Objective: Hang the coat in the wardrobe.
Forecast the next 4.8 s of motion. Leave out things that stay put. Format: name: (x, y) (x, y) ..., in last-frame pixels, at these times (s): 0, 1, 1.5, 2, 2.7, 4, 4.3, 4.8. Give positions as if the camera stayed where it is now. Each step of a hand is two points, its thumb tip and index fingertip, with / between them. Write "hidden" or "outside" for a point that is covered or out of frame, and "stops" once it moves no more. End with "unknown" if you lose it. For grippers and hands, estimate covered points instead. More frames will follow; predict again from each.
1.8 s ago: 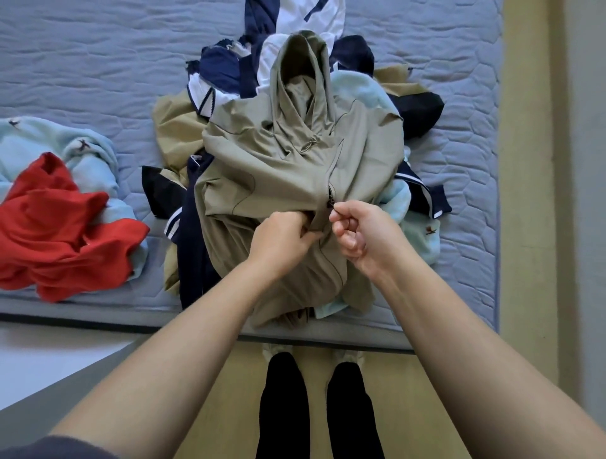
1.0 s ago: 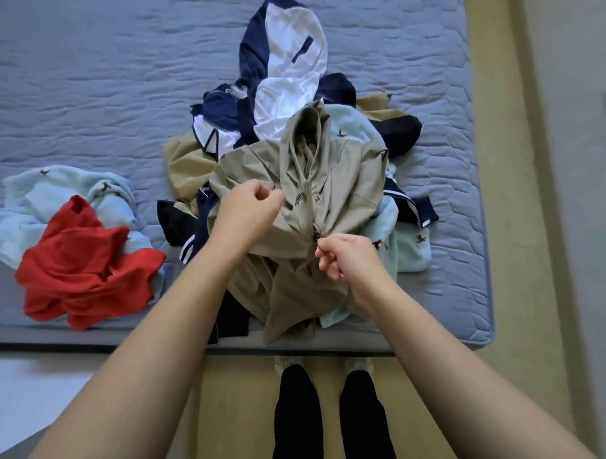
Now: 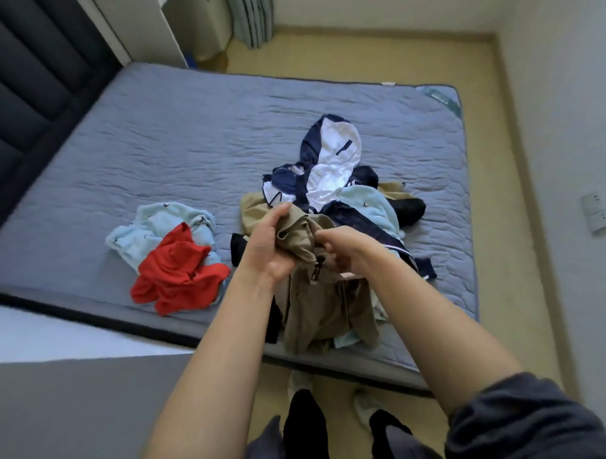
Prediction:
khaki zip-up coat: (317, 284) outside hidden hidden hidden hidden hidden hidden
right hand: (311, 240)/(314, 245) outside unknown

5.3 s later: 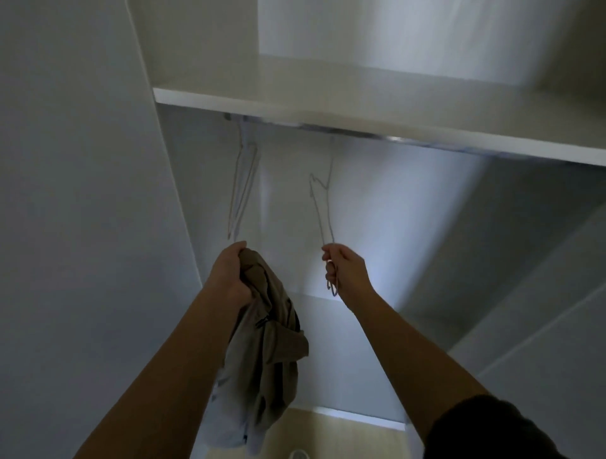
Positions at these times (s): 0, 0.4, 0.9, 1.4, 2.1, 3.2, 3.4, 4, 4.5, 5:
khaki zip-up coat: (262, 350) (320, 388) outside outside outside outside outside (413, 445) (439, 380) (429, 301)
white wire hanger: (327, 218) (414, 335) (532, 359) (487, 436) outside (582, 429) (563, 401) (483, 360) (484, 290) (449, 240)
left hand: (246, 246)/(244, 262) (304, 268)/(315, 284) (378, 330)/(379, 345) (393, 301)/(428, 355) (440, 326)/(427, 342) (349, 335)/(348, 334) (338, 312)/(338, 320) (394, 294)/(383, 312) (415, 254)/(404, 262) (402, 224)/(390, 227)
right hand: (331, 251)/(321, 253) (408, 295)/(398, 318) (549, 343)/(548, 383) (488, 444)/outside outside (542, 365)/(548, 388) (535, 348)/(540, 371) (464, 316)/(460, 337) (480, 266)/(483, 275) (450, 223)/(454, 234)

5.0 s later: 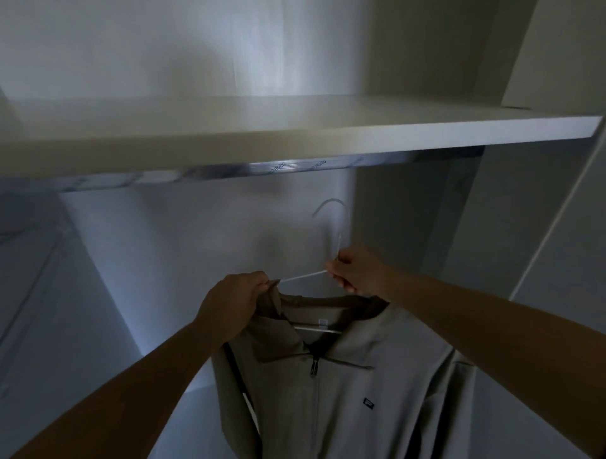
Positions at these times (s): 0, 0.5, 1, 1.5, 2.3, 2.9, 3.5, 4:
khaki zip-up coat: (336, 388) (297, 297) (304, 304) (311, 312) (311, 319) (311, 317) (320, 300) (328, 305)
white wire hanger: (329, 292) (308, 216) (306, 227) (307, 227) (307, 227) (307, 227) (306, 221) (310, 220)
left hand: (268, 284)/(260, 289) (254, 214)/(252, 226) (256, 236)/(255, 234) (257, 244)/(259, 229) (301, 308)/(298, 317) (289, 313)/(289, 313) (331, 244)/(335, 242) (340, 238)/(338, 249)
right hand: (327, 262)/(335, 277) (307, 189)/(314, 202) (313, 219)/(314, 211) (302, 281)/(300, 291) (297, 292)/(299, 300) (300, 264)/(294, 275) (360, 271)/(361, 279) (342, 264)/(349, 245)

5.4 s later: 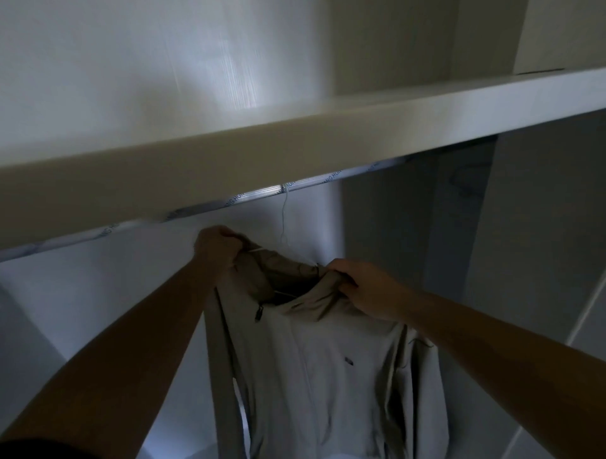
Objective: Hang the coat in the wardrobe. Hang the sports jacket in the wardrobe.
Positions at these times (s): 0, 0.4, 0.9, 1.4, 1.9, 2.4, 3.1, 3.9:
khaki zip-up coat: (322, 364) (333, 371) (336, 375) (352, 394) (336, 432) outside hidden hidden
white wire hanger: (282, 260) (295, 255) (290, 261) (292, 248) (276, 261) (284, 335) hidden hidden
left hand: (236, 246)/(238, 245) (270, 251)/(270, 245) (318, 258)/(324, 276) (319, 239)/(320, 249) (327, 290)/(327, 255) outside unknown
right hand: (339, 282)/(321, 274) (362, 247)/(365, 253) (382, 323)/(388, 323) (439, 332)/(446, 349) (423, 381)/(431, 387) unknown

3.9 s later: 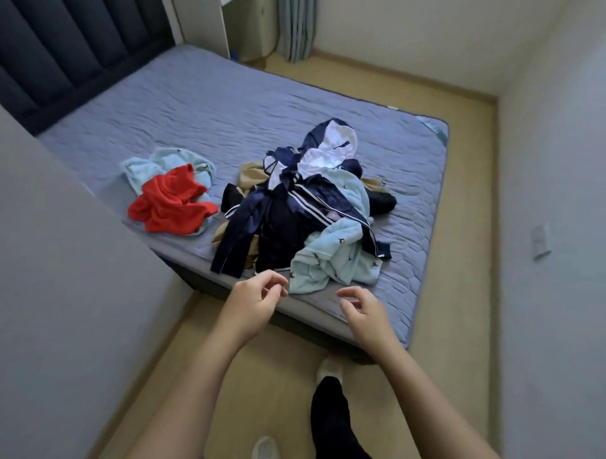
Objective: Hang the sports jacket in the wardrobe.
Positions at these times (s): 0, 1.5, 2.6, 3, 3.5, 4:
navy and white sports jacket: (317, 170) (301, 166) (311, 152) (341, 135) (406, 157) (391, 169)
left hand: (278, 287)/(290, 288) (268, 209)/(274, 208) (303, 175)/(311, 172) (335, 116)/(341, 117) (345, 121)/(348, 124) (357, 82)/(345, 61)
right hand: (342, 299)/(334, 294) (307, 194)/(303, 191) (299, 196)/(307, 175) (359, 134)/(354, 138) outside/(472, 1) (541, 33)/(540, 47)

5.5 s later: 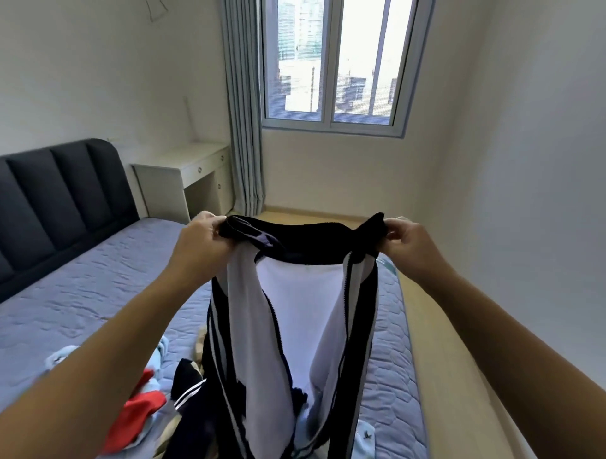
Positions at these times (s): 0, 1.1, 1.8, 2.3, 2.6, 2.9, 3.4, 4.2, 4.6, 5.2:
navy and white sports jacket: (295, 336) (268, 342) (271, 375) (267, 377) (268, 374) (269, 372) (269, 371) (265, 371) stops
left hand: (241, 234)/(239, 239) (258, 246)/(257, 245) (235, 449)/(240, 449) outside outside (263, 448)/(265, 451) (264, 432)/(268, 432) (258, 419)/(259, 420) (263, 422)/(265, 432) (265, 434)/(266, 437)
right hand: (371, 237)/(366, 237) (298, 253)/(305, 251) (270, 448)/(266, 450) (253, 441)/(254, 451) (271, 444)/(270, 448) (297, 435)/(293, 437) (285, 426)/(286, 430) (273, 424)/(277, 432) (268, 437)/(272, 441) (270, 439)/(276, 444)

